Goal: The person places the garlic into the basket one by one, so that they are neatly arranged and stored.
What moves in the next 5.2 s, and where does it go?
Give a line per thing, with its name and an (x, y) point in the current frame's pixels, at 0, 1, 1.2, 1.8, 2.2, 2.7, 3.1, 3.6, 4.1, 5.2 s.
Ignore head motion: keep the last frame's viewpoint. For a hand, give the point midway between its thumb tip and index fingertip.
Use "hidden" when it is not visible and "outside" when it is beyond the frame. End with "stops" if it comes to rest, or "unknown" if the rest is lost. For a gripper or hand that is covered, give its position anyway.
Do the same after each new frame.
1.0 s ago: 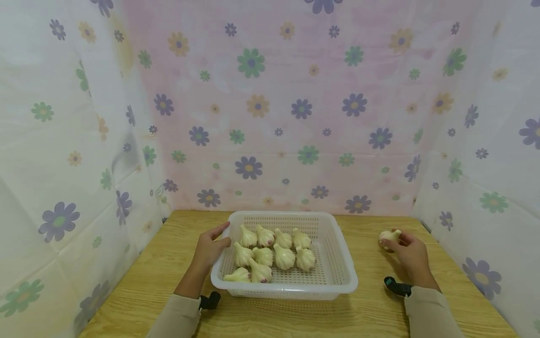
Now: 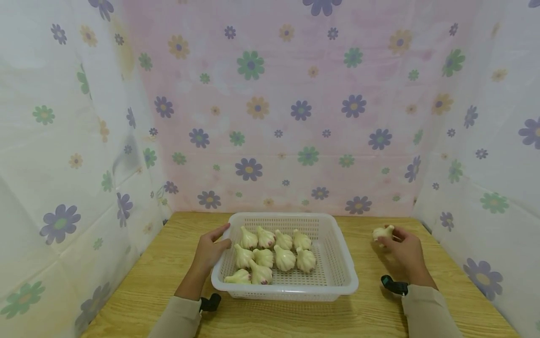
white garlic bulb: (382, 235) (378, 220) (375, 217) (367, 208) (357, 209) (337, 218) (320, 228) (299, 251) (288, 268) (286, 277)
right hand: (389, 232) (385, 217) (383, 214) (378, 205) (366, 206) (344, 215) (324, 225) (305, 252) (291, 264) (286, 276)

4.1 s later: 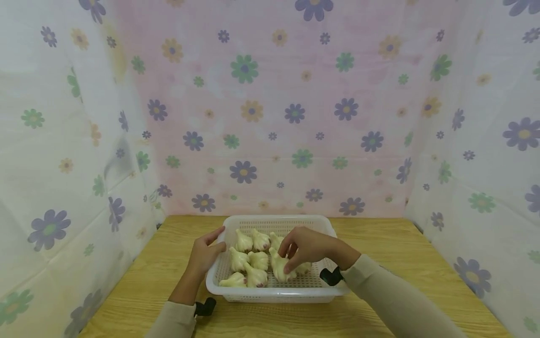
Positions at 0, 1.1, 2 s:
white garlic bulb: (284, 270) (281, 279) (287, 282)
right hand: (286, 265) (282, 278) (287, 276)

